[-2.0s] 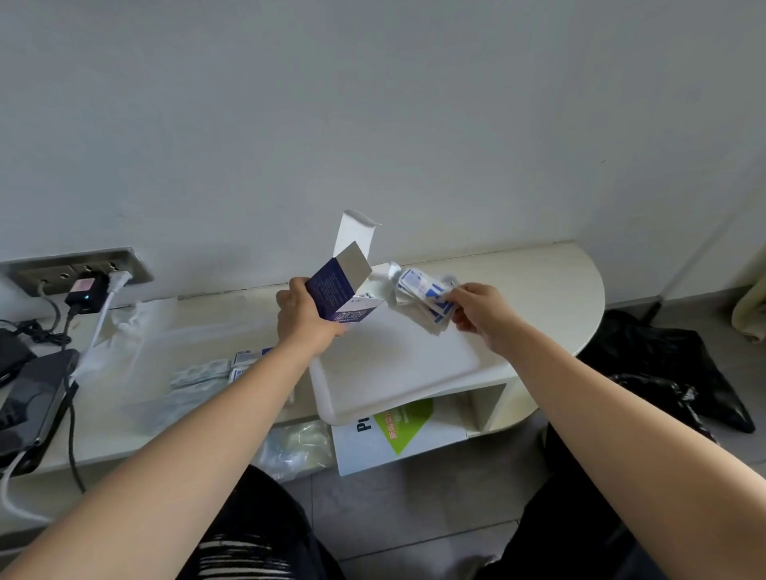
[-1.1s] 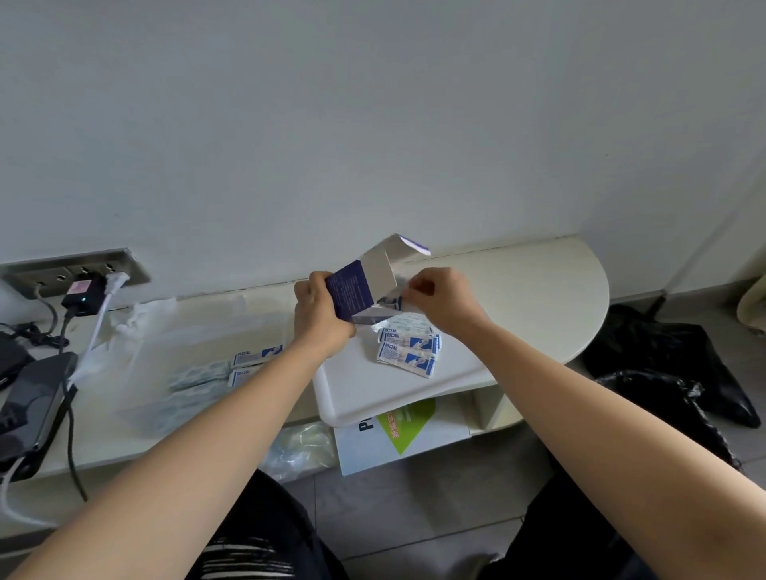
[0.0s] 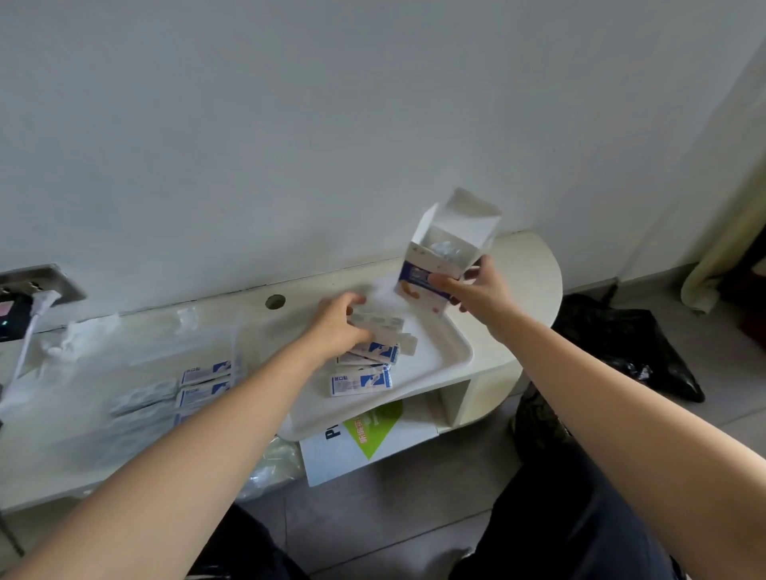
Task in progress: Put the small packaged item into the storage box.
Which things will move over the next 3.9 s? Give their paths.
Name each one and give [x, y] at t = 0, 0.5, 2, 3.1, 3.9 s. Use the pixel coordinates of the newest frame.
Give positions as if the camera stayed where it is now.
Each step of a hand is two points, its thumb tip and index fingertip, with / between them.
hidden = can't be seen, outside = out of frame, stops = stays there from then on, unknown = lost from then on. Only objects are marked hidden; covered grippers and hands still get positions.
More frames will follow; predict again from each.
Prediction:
blue and white bandage carton: [439, 261] [486, 279] stops
pale patterned bandage packets: [378, 322] [378, 322] [386, 289] [343, 333] [351, 354]
left hand: [373, 338]/[364, 296] [367, 352]/[362, 324] [350, 335]/[344, 329] [340, 319]/[353, 311] [334, 358]/[342, 342]
right hand: [429, 281]/[457, 266] [480, 296]/[508, 288] [399, 297]/[406, 314] [364, 324]/[367, 327] [365, 354]/[369, 355]

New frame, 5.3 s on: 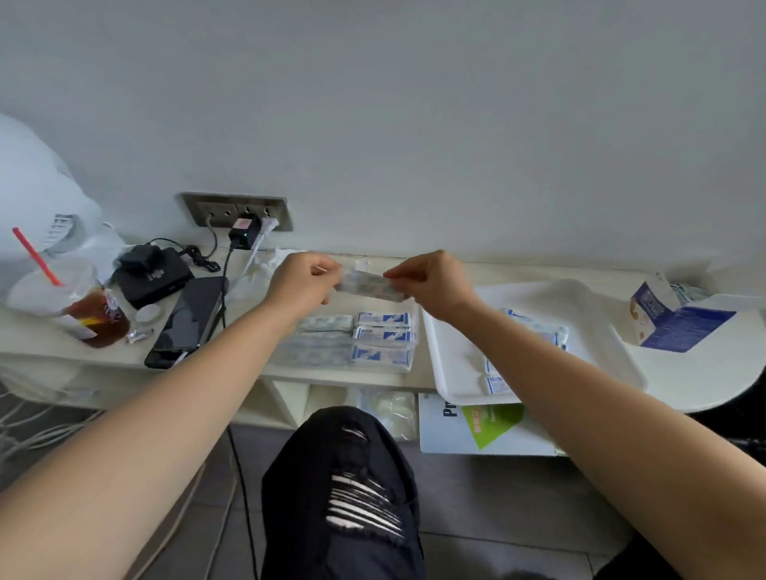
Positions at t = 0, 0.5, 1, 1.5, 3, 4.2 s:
pale patterned bandage packets: [367, 285] [310, 329] [322, 324] stops
blue and white bandage packets: hidden hidden hidden hidden [522, 331] [500, 349]
left hand: [340, 272]/[342, 271] [280, 303]/[276, 290] [287, 291]/[283, 276] [479, 330]/[485, 325] [492, 386]/[489, 374] [485, 351]/[477, 350]
right hand: [393, 283]/[386, 276] [337, 320]/[327, 320] [342, 309]/[331, 313] [509, 341]/[499, 338] [541, 330]/[532, 328] [506, 351]/[513, 350]

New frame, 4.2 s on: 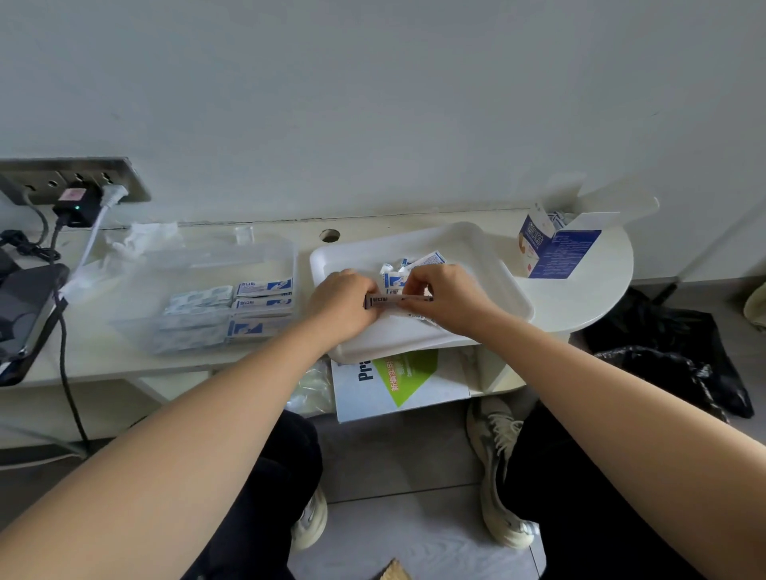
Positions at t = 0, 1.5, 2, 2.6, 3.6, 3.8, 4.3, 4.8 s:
blue and white bandage packets: [396, 299] [325, 254] [266, 290] [279, 296] [270, 296] stops
left hand: [381, 303]/[375, 305] [301, 251]/[309, 265] [240, 293]/[247, 296] [267, 303]/[264, 305] [341, 229]/[354, 236] [388, 268]/[393, 263] [396, 294]/[388, 270] [402, 290]/[398, 283]
right hand: [403, 301]/[410, 298] [347, 250]/[343, 248] [283, 274]/[276, 270] [294, 289]/[285, 285] [393, 259]/[385, 255] [423, 285]/[426, 271] [428, 278]/[438, 275] [434, 284]/[438, 285]

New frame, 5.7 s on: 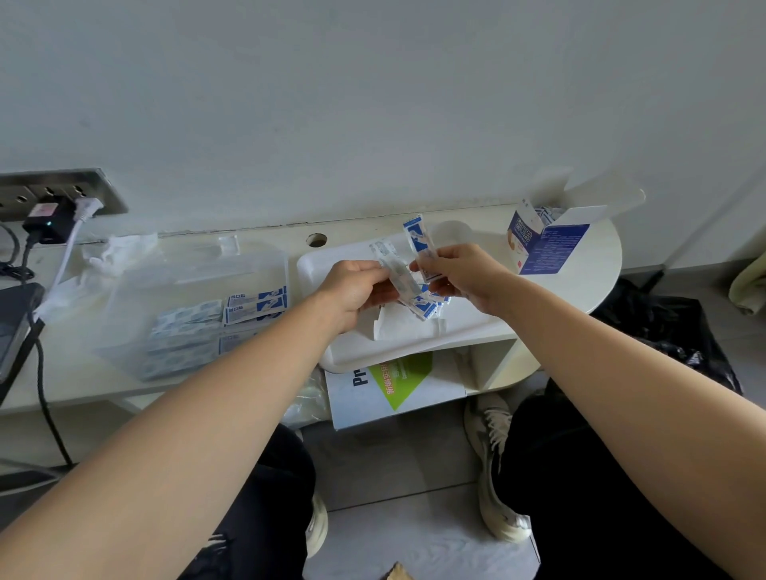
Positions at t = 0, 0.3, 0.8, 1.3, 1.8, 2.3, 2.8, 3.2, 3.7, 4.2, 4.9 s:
pale patterned bandage packet: [396, 270] [384, 275] [377, 276] hidden hidden hidden [360, 292] [361, 288] [361, 290] [344, 283] [364, 280]
blue and white bandage packet: [420, 243] [412, 254] [417, 277] [415, 295] [419, 281] [409, 277] [416, 261] [416, 265] [415, 273] [409, 263] [407, 250]
left hand: [388, 274]/[396, 274] [371, 279]/[381, 284] [374, 285]/[369, 266] [397, 325]/[386, 295] [378, 317]/[383, 312] [376, 298]/[380, 295] [352, 307]/[338, 281] [357, 315]/[341, 299] [367, 309]/[355, 277] [357, 269]/[342, 276] [350, 252]/[363, 253]
right hand: [419, 257]/[412, 271] [417, 270]/[420, 278] [430, 291]/[430, 292] [432, 307]/[423, 305] [435, 290]/[433, 298] [416, 306]/[410, 308] [415, 287]/[416, 283] [421, 293]/[424, 281] [422, 298]/[423, 287] [414, 290]/[414, 279] [405, 275]/[409, 274]

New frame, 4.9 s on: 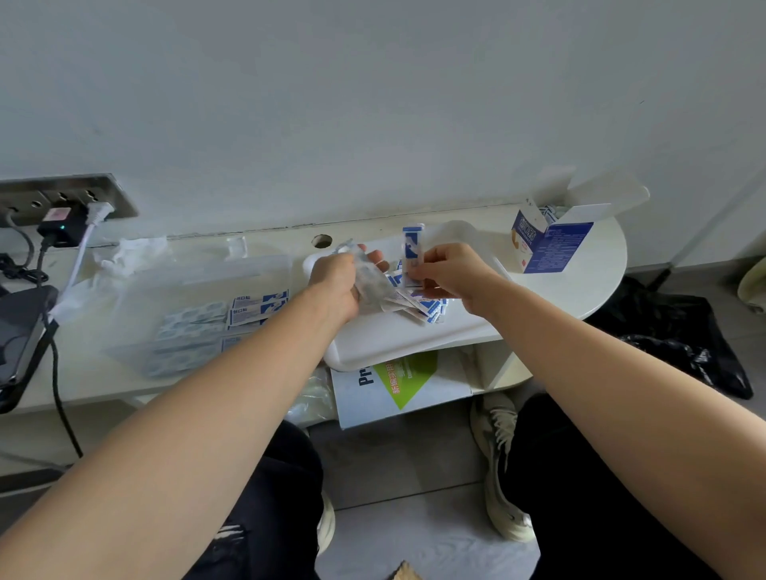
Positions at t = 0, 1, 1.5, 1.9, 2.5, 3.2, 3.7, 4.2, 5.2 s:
pale patterned bandage packet: [369, 280] [380, 326] [386, 334] [362, 289] [227, 286] [186, 325] [195, 317] stops
blue and white bandage packet: [412, 250] [412, 270] [412, 270] hidden hidden hidden hidden hidden hidden
left hand: [355, 253]/[368, 253] [361, 315]/[369, 311] [367, 329]/[373, 323] [352, 290]/[351, 292] [166, 269]/[157, 267] [122, 294]/[116, 270] [329, 253]/[336, 255] [373, 302]/[376, 285] [391, 295]/[395, 293]
right hand: [410, 274]/[414, 274] [404, 326]/[402, 325] [408, 336]/[402, 325] [390, 289]/[390, 287] [251, 281]/[239, 274] [201, 324]/[199, 323] [393, 272]/[392, 274] [418, 307]/[430, 299] [425, 306]/[429, 296]

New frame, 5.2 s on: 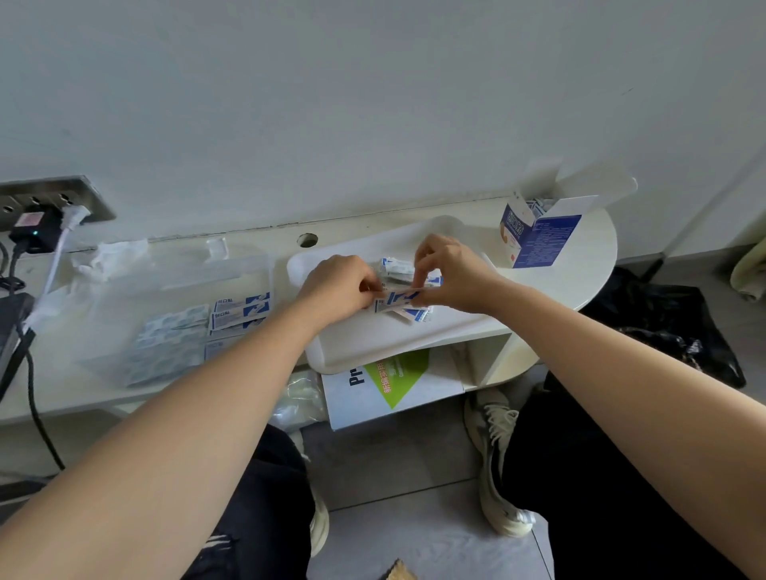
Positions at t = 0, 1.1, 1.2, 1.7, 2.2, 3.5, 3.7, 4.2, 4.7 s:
blue and white bandage packets: [397, 299] [395, 320] [395, 327] [405, 324] [407, 312] [397, 320] [391, 319] stops
left hand: [377, 294]/[382, 292] [380, 332]/[375, 318] [381, 332]/[377, 320] [383, 300]/[382, 280] [375, 289]/[370, 282] [369, 283]/[375, 280] [384, 300]/[395, 306] [375, 291]/[385, 272] [383, 301]/[381, 286]
right hand: [412, 305]/[415, 295] [415, 323]/[412, 317] [413, 327]/[412, 322] [418, 320]/[423, 318] [418, 310]/[426, 308] [416, 311]/[415, 307] [410, 306]/[407, 303] [410, 317]/[409, 309] [406, 315]/[403, 304]

